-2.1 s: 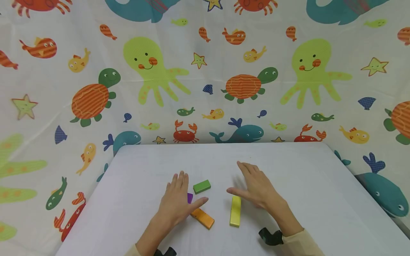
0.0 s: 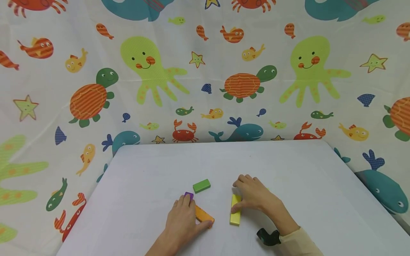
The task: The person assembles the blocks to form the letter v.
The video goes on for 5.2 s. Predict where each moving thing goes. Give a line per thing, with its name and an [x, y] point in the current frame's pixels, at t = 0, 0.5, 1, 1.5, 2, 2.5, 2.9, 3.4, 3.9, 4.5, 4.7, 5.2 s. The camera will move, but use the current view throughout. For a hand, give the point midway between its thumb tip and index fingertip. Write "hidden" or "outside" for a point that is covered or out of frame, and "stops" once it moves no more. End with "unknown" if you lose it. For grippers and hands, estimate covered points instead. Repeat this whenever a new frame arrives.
orange block: [203, 215] [203, 215] [204, 215] [205, 211] [207, 210] [209, 208] [211, 207] [213, 205] stops
yellow block: [236, 209] [236, 208] [236, 209] [235, 208] [235, 207] [234, 206] [233, 205] [233, 204] stops
left hand: [198, 214] [197, 215] [198, 216] [200, 214] [203, 212] [207, 211] [208, 210] [212, 206] stops

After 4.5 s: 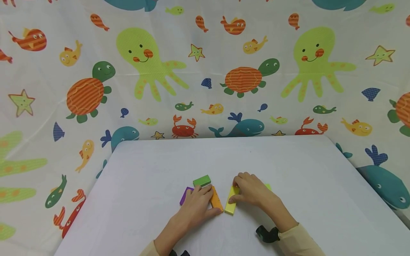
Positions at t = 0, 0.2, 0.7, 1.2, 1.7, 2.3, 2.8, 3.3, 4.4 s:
right hand: [229, 196] [228, 196] [228, 196] [228, 196] [228, 196] [229, 193] [230, 190] [232, 186] [242, 184]

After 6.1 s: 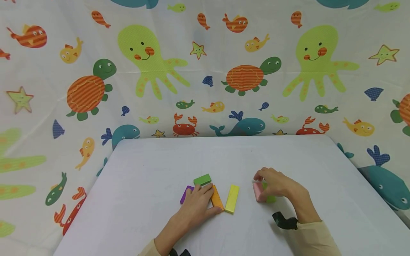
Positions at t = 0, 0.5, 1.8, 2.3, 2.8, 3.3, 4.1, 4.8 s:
pink block: [259, 191] [259, 191] [256, 189] [255, 187] [252, 186] [251, 186] [247, 182] [244, 179]
right hand: [253, 192] [254, 193] [251, 190] [251, 189] [248, 187] [247, 185] [243, 182] [241, 180]

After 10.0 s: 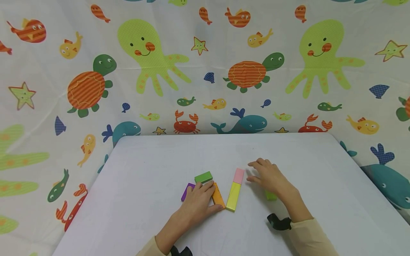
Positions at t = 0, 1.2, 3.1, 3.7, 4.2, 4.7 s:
light green block: [270, 194] [270, 194] [269, 189] [268, 187] [265, 185] [264, 183]
right hand: [245, 174] [252, 179] [266, 192] [266, 189] [262, 187] [261, 185]

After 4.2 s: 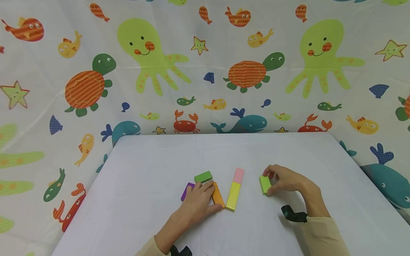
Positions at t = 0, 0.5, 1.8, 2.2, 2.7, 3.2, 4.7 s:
light green block: [265, 185] [264, 183] [260, 176] [258, 173] [257, 171] [255, 168] [248, 162]
right hand: [262, 186] [261, 185] [257, 177] [256, 174] [254, 172] [253, 169] [247, 162]

